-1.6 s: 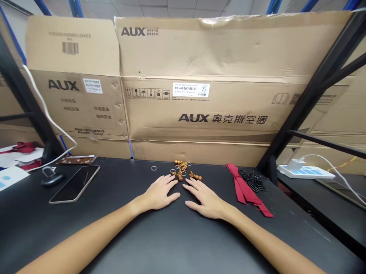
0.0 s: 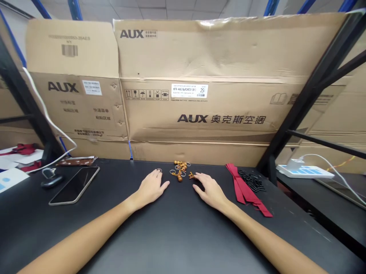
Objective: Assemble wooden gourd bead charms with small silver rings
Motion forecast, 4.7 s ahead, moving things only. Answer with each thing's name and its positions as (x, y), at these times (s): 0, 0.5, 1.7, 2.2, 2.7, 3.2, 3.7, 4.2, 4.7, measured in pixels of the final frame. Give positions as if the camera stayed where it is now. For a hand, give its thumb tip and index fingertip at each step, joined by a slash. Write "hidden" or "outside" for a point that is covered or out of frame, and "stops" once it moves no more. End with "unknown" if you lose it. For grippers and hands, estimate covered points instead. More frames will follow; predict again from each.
small silver ring: (158, 170) (178, 193) (181, 197) (180, 196) (178, 193) (181, 197) stops
wooden gourd bead charm: (192, 176) (190, 188) (189, 191) (187, 194) (183, 200) (189, 197) stops
left hand: (168, 182)/(163, 173) (178, 196)/(182, 192) (181, 201)/(180, 201) (179, 197)/(179, 198) (177, 191)/(177, 196) (179, 196)/(180, 198) stops
right hand: (195, 185)/(193, 178) (195, 188)/(190, 187) (192, 190)/(190, 193) (191, 191)/(189, 194) (188, 197)/(186, 200) (186, 199)/(189, 199) (186, 198)/(190, 198) (186, 196)/(187, 198) (186, 194)/(186, 198)

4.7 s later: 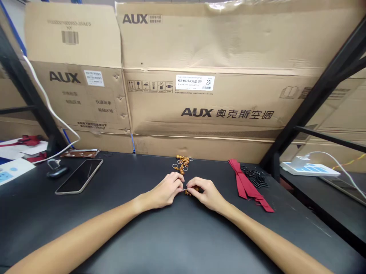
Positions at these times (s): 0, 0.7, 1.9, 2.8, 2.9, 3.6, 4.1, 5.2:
left hand: (181, 188)/(182, 193) (181, 187)/(181, 192) (184, 196)/(184, 197) (181, 191)/(182, 195) (181, 189)/(181, 193) (184, 190)/(184, 190) stops

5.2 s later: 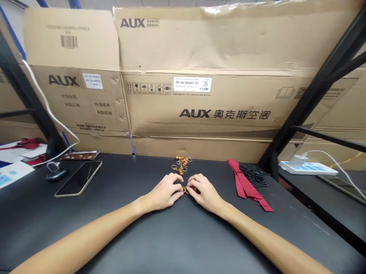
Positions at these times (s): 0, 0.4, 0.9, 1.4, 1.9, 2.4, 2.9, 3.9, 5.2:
small silver ring: (184, 190) (183, 186) (188, 171) stops
wooden gourd bead charm: (188, 190) (185, 187) (191, 167) stops
left hand: (183, 193)/(182, 195) (181, 190)/(181, 189) (184, 193)/(185, 184) (177, 190)/(180, 180) (175, 185)/(178, 177) (176, 186)/(177, 177) (176, 188)/(177, 176) (176, 187)/(177, 176) (176, 181)/(175, 167)
right hand: (188, 187)/(188, 190) (190, 187)/(192, 191) (191, 183)/(191, 178) (189, 190)/(188, 175) unknown

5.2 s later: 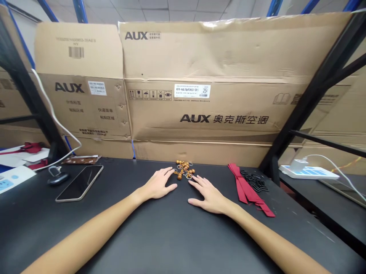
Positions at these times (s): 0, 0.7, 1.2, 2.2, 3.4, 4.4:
wooden gourd bead charm: (180, 177) (190, 187) (191, 191) (190, 192) (190, 197) (189, 194)
small silver ring: (174, 171) (183, 184) (185, 189) (185, 195) stops
left hand: (177, 186)/(176, 172) (181, 196)/(184, 187) (183, 199)/(187, 194) (183, 197)/(185, 200) stops
right hand: (189, 202)/(188, 181) (189, 196)/(188, 184) (193, 189)/(191, 193) (192, 189)/(191, 194) (188, 196)/(189, 200) (191, 192)/(190, 196)

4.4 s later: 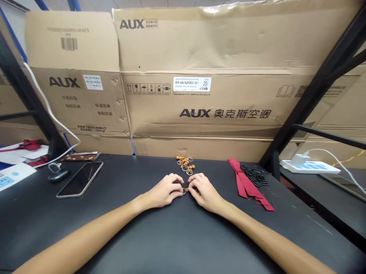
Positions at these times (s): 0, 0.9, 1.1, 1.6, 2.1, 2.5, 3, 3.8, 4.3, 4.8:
small silver ring: (189, 171) (189, 171) (189, 171) (189, 171) (189, 171) (189, 171) (184, 189) stops
wooden gourd bead charm: (192, 167) (192, 167) (192, 167) (192, 167) (192, 167) (192, 167) (187, 182) (190, 187) (188, 189) (188, 190)
wooden gourd bead charm: (189, 190) (188, 191) (193, 192) (193, 192) (196, 188) hidden hidden hidden hidden hidden
left hand: (182, 193)/(183, 196) (182, 195)/(183, 198) (182, 195)/(182, 198) (182, 193)/(183, 197) (180, 189)/(179, 192) (171, 178)/(172, 181) (180, 187)/(179, 187) (184, 198)/(182, 196) (183, 193)/(181, 194) (180, 186)/(181, 190)
right hand: (190, 187)/(190, 191) (190, 189)/(190, 193) (188, 193)/(188, 194) (188, 192)/(188, 196) (193, 186)/(193, 188) (197, 178)/(193, 174) (189, 192)/(184, 188) (190, 188)/(188, 190) (190, 187)/(189, 190) (192, 191)/(186, 186)

